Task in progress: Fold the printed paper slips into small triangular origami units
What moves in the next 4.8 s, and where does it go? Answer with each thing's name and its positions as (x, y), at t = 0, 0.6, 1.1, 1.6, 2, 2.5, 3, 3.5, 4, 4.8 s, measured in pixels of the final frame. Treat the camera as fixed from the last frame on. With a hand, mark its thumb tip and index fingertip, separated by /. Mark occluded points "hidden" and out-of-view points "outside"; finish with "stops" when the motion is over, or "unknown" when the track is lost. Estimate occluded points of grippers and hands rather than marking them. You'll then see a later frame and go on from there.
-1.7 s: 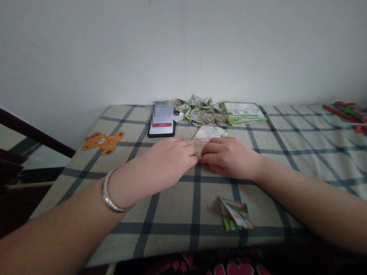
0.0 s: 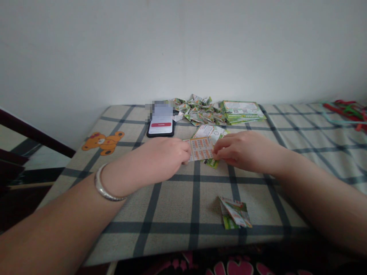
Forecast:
left hand: (180, 159)/(184, 167) (184, 158)/(183, 165) (193, 158)/(198, 162) (194, 158)/(195, 159) (193, 156)/(196, 156) (186, 151)/(191, 159) (185, 149)/(189, 159) (184, 150)/(186, 159) (187, 152)/(187, 153) (185, 152)/(184, 154)
right hand: (225, 157)/(218, 162) (232, 155)/(225, 162) (211, 162)/(203, 161) (209, 160)/(202, 160) (211, 159)/(201, 159) (219, 159)/(211, 163) (227, 160)/(220, 165) (231, 158)/(225, 164) (225, 158)/(220, 159) (218, 159)/(208, 153)

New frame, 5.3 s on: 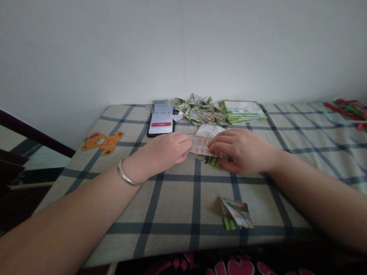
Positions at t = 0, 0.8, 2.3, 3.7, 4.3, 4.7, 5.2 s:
printed paper slip with orange markings: (204, 147) (204, 150) (206, 152) (204, 152) (204, 152) (204, 152) (205, 154)
left hand: (185, 149)/(185, 151) (192, 154)/(195, 153) (183, 161)/(205, 163) (185, 154)/(196, 153) (194, 153)/(199, 148) stops
right hand: (221, 160)/(212, 156) (219, 161)/(215, 161) (215, 148)/(211, 146) (205, 144)/(206, 145) (206, 143)/(207, 143) (207, 144)/(207, 145) (205, 147)/(205, 145)

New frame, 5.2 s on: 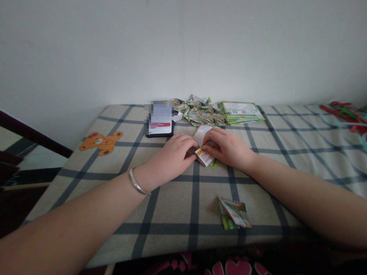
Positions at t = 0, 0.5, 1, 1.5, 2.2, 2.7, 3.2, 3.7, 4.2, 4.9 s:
printed paper slip with orange markings: (204, 155) (205, 152) (204, 150) (205, 149) (206, 148) (206, 147) (202, 142) (202, 142) (202, 143) (200, 150)
left hand: (195, 155)/(198, 150) (195, 151)/(199, 146) (198, 145)/(201, 140) (197, 145)/(199, 143) (197, 143)/(199, 140) (197, 144)/(200, 137) (192, 138)/(194, 134) (194, 136)/(193, 136) (193, 138)/(191, 137) (190, 143)/(190, 145)
right hand: (204, 148)/(204, 146) (206, 144)/(208, 144) (208, 141)/(213, 142) (207, 143)/(210, 141) (205, 147)/(209, 140) (207, 144)/(211, 139) (207, 143)/(207, 133) (206, 141)/(212, 133) (206, 140)/(212, 132) (205, 147)/(208, 142)

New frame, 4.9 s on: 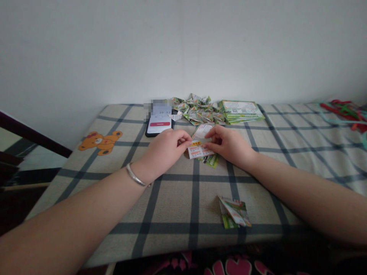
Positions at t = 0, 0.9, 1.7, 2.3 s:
left hand: (190, 142)/(190, 144) (191, 145)/(192, 146) (182, 156)/(194, 156) (176, 166)/(191, 166)
right hand: (205, 146)/(208, 141) (203, 146)/(208, 145) (205, 146)/(204, 149) (202, 161)/(194, 162)

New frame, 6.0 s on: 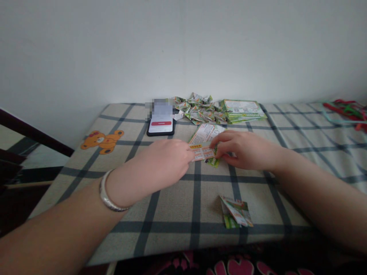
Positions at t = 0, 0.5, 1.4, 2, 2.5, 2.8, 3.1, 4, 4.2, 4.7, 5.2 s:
printed paper slip with orange markings: (201, 153) (202, 151) (202, 147) (206, 146) (203, 147) (201, 148) (200, 147) (201, 147) stops
right hand: (225, 156)/(218, 162) (214, 156)/(207, 143) (211, 149)/(204, 135) (218, 137)/(210, 139) (214, 144)/(206, 142) (212, 147)/(208, 144) (211, 150)/(207, 150) (216, 156)/(207, 159) (219, 157)/(209, 161) (219, 153)/(212, 154) (214, 145)/(211, 145)

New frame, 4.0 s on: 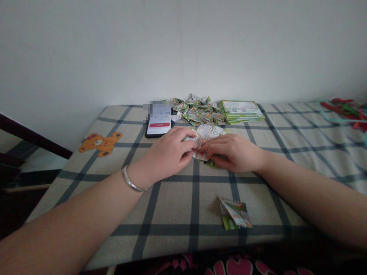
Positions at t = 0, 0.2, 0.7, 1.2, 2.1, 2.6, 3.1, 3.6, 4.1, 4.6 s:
left hand: (191, 151)/(196, 151) (193, 154)/(197, 153) (195, 157)/(201, 160) (196, 160)/(203, 162) (197, 162)/(204, 162) (197, 162)/(205, 162) (196, 162)/(203, 162) (198, 162)/(204, 159) (198, 162)/(207, 158) (198, 161)/(206, 156)
right hand: (213, 157)/(205, 161) (216, 158)/(207, 162) (216, 154)/(209, 156) (211, 147)/(208, 147) (208, 147)/(206, 145) (210, 151)/(205, 150) (210, 150)/(207, 151) (211, 151)/(208, 151) (211, 150)/(207, 149) (209, 149)/(206, 148)

